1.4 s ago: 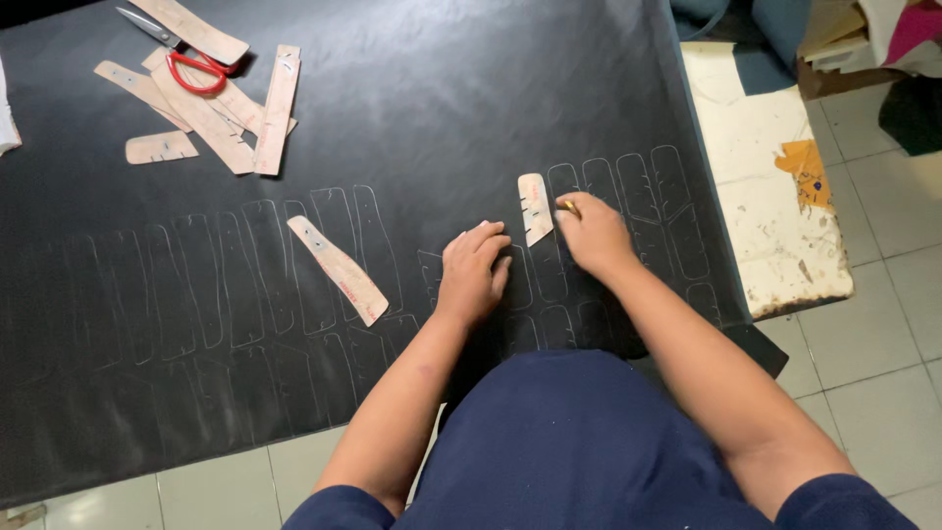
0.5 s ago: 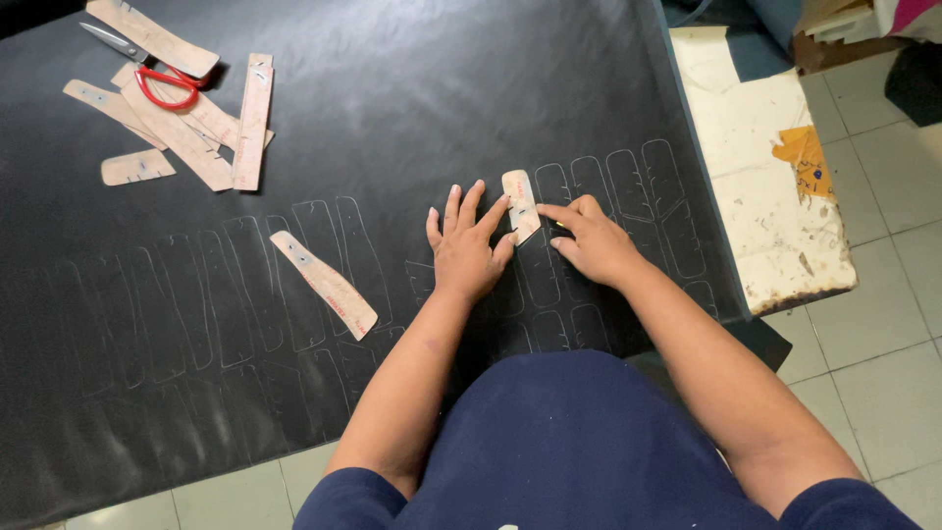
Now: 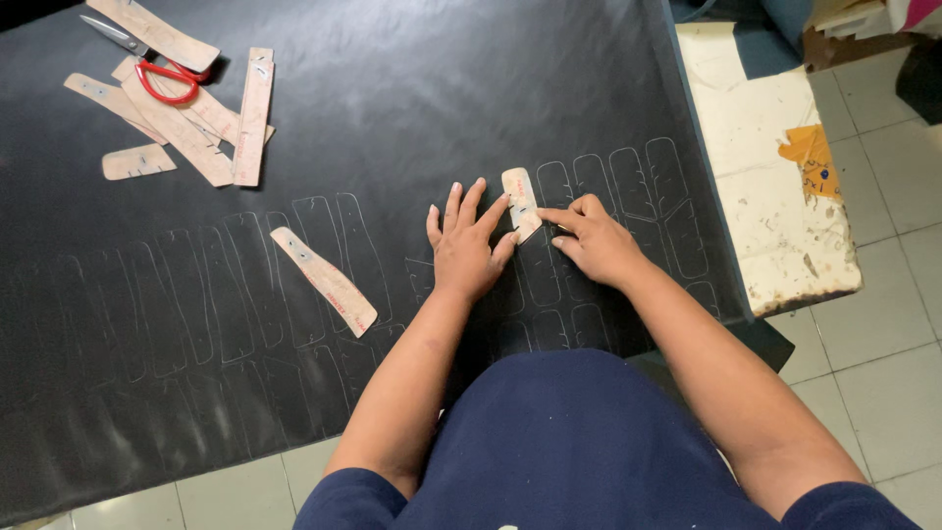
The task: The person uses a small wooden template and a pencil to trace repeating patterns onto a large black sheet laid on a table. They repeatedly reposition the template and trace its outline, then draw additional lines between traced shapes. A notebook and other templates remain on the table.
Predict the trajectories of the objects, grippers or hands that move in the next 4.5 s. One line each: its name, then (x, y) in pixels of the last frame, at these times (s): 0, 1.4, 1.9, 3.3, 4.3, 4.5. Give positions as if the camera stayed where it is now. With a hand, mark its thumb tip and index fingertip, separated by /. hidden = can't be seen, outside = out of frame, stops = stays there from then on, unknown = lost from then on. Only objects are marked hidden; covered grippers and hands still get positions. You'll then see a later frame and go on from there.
thin yellow pencil: (559, 227) (521, 205) (514, 226) (508, 169) (550, 239) (543, 250)
left hand: (515, 237)/(506, 198) (548, 271)/(522, 232) (547, 273)/(536, 253) (522, 249)/(534, 246) (519, 250)/(518, 232) (520, 250)/(515, 233)
right hand: (556, 244)/(541, 212) (523, 214)/(524, 207) (510, 230)/(515, 229) (501, 174)/(506, 173) (548, 245)/(545, 239) (538, 255)/(536, 249)

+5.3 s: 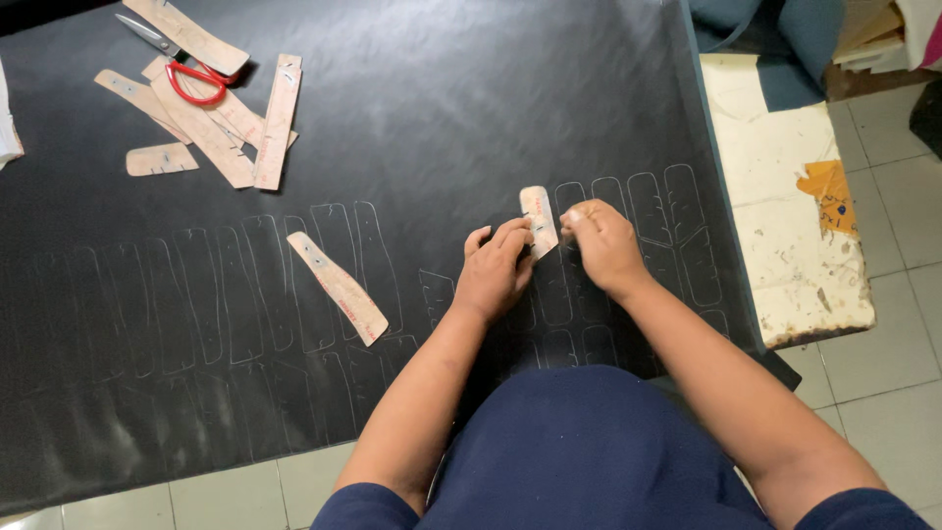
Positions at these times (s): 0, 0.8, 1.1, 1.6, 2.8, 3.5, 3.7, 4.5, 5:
small notched wooden template: (539, 219) (505, 225) (502, 226) (503, 226) (510, 216) (511, 226) stops
thin yellow pencil: (568, 230) (541, 243) (537, 243) (538, 245) (503, 235) (510, 191) (528, 198) (538, 228) (546, 253)
left hand: (530, 261)/(528, 240) (493, 251)/(487, 221) (492, 251)/(486, 221) (493, 251)/(487, 222) (537, 280)/(522, 260) (531, 279)/(519, 244) (528, 277)/(519, 245) (511, 253)/(518, 252) (502, 258)/(512, 247)
right hand: (576, 212)/(566, 220) (540, 256)/(523, 230) (543, 262)/(517, 230) (538, 270)/(520, 231) (495, 241)/(501, 240) (506, 194)/(506, 193) (524, 198)/(526, 198) (535, 232)/(532, 227) (544, 257)/(541, 252)

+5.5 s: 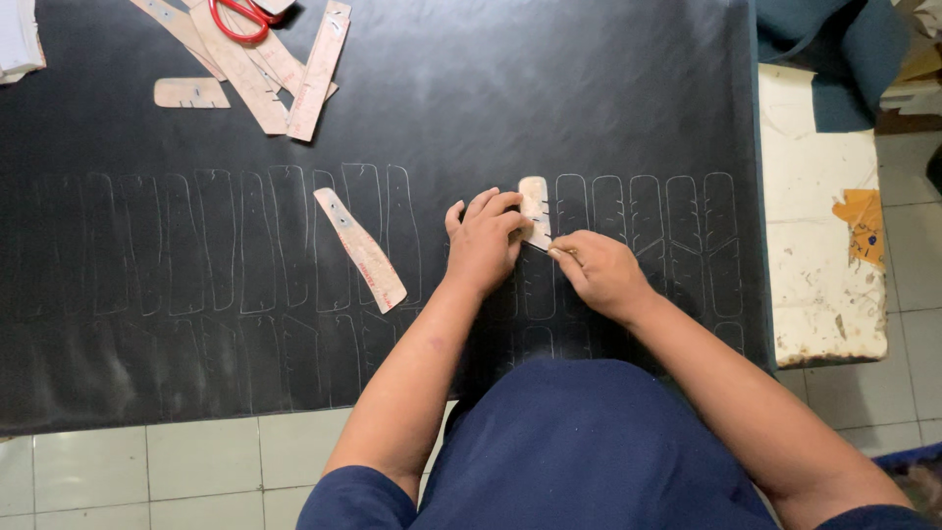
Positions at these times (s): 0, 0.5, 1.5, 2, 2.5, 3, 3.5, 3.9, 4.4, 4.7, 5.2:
small notched wooden template: (536, 211) (537, 212) (503, 217) (494, 214) (496, 213) (496, 212) (500, 202) (501, 210) (505, 201) (504, 207) (501, 212)
thin yellow pencil: (561, 250) (571, 220) (562, 233) (529, 236) (529, 238) (530, 236) (537, 233) (506, 208) (494, 232) (501, 217) (500, 199)
left hand: (520, 237)/(526, 230) (519, 238)/(525, 232) (480, 216)/(481, 193) (481, 238)/(479, 208) (485, 239)/(482, 206) (485, 238)/(482, 207) (504, 245)/(507, 237) (533, 268)/(503, 232) (535, 276)/(533, 280) (537, 270)/(527, 260) (532, 258)/(502, 219)
right hand: (555, 254)/(553, 249) (560, 221)/(556, 216) (552, 222)/(534, 224) (538, 255)/(511, 221) (535, 259)/(513, 221) (533, 260)/(514, 220) (534, 250)/(519, 219) (502, 215)/(503, 214) (487, 240)/(490, 237) (494, 223)/(499, 222) (490, 203)/(497, 204)

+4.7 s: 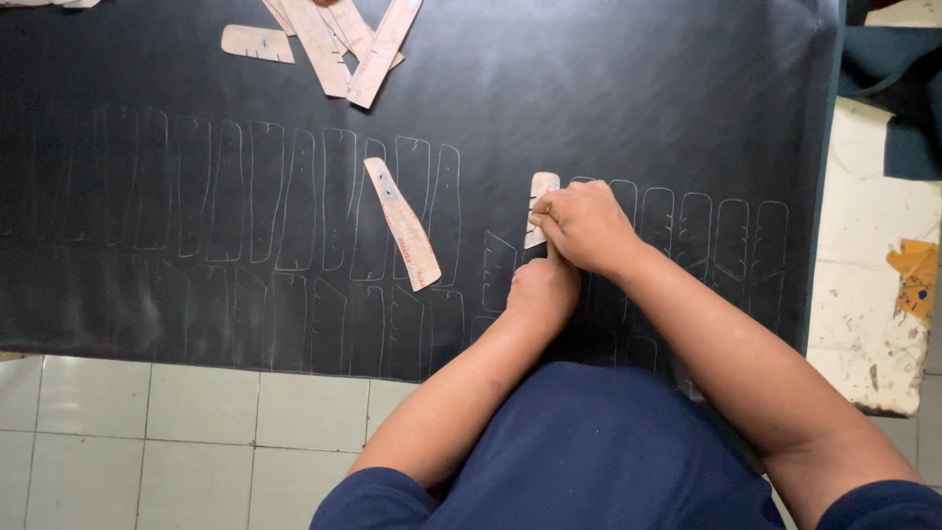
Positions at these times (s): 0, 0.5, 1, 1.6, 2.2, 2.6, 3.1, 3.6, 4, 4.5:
thin yellow pencil: (540, 212) (543, 194) (545, 179) (547, 156) (573, 210) (568, 233) (572, 214) (560, 211) (592, 217) (580, 231)
left hand: (563, 272)/(555, 260) (563, 258)/(539, 215) (554, 247)/(554, 232) (536, 238)/(551, 238) (529, 236)/(541, 234) (519, 239)/(535, 228) (524, 244)/(530, 223) (527, 253)/(533, 232) (526, 258)/(532, 235) (521, 258)/(528, 230)
right hand: (533, 217)/(537, 217) (534, 196)/(539, 199) (534, 182)/(537, 182) (538, 156)/(545, 158) (567, 213)/(568, 209) (560, 239)/(560, 233) (573, 214)/(567, 211) (553, 211)/(553, 210) (591, 221)/(591, 206) (581, 238)/(583, 211)

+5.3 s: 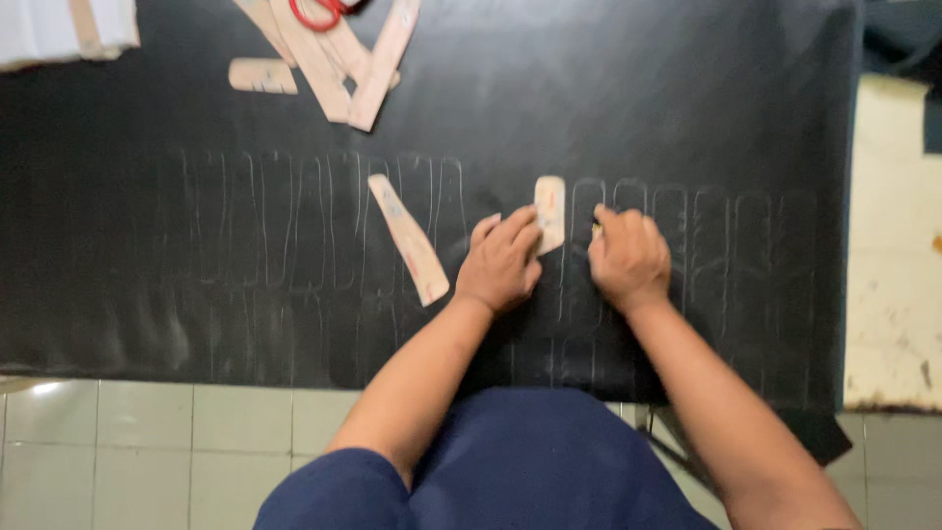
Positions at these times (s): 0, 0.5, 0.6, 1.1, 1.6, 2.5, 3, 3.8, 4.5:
small notched wooden template: (549, 212) (567, 202) (567, 200) (536, 202) (531, 202) (530, 203) (530, 204) (533, 199) (532, 207)
thin yellow pencil: (596, 230) hidden hidden hidden (566, 235) (564, 240) (564, 242) (532, 189) (522, 172)
left hand: (535, 262)/(539, 232) (537, 257)/(552, 226) (541, 256)/(556, 221) (491, 227)/(496, 203) (513, 231)/(516, 204) (510, 228)/(513, 204) (513, 232)/(513, 204) (544, 258)/(524, 211) (541, 258)/(529, 219)
right hand: (600, 234)/(599, 208) (604, 227)/(603, 213) (587, 228)/(591, 211) (578, 225)/(573, 207) (564, 247)/(550, 214) (557, 252)/(548, 220) (555, 253)/(546, 219) (531, 191)/(533, 187) (514, 173)/(520, 172)

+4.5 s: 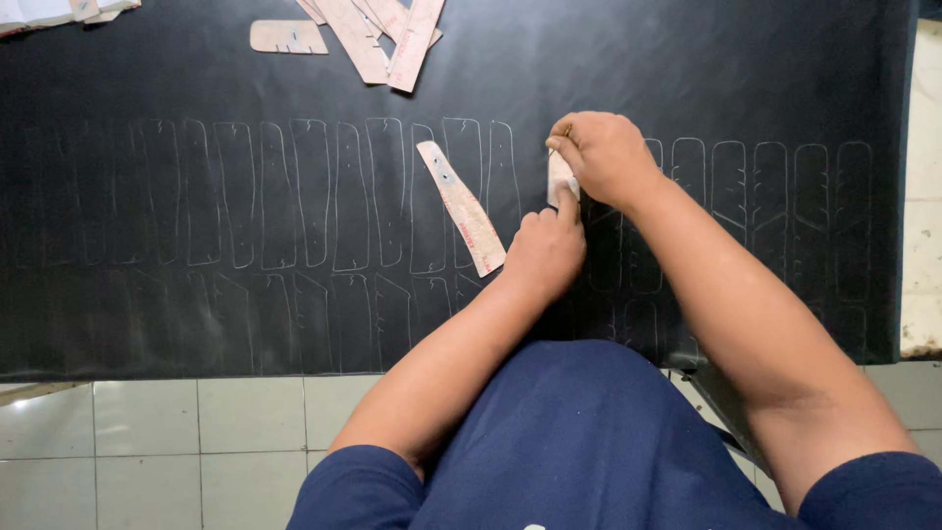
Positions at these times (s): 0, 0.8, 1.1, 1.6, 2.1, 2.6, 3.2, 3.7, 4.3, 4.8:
thin yellow pencil: (558, 137) (593, 155) (594, 161) (593, 193) (605, 217) (576, 209) (592, 186) (621, 194) (778, 288) (829, 287)
left hand: (572, 228)/(558, 189) (564, 224)/(568, 197) (561, 218)/(567, 195) (546, 206)/(569, 200) (544, 195)/(560, 190) (544, 194)/(555, 190) (543, 198)/(553, 191) (536, 209)/(561, 188) (541, 249)/(547, 207) (484, 295)/(495, 248)
right hand: (550, 138)/(554, 137) (585, 156)/(589, 153) (588, 162)/(590, 159) (592, 194)/(593, 190) (597, 219)/(595, 214) (571, 214)/(571, 205) (590, 186)/(589, 183) (616, 197)/(600, 205) (787, 275)/(751, 274) (813, 290)/(809, 279)

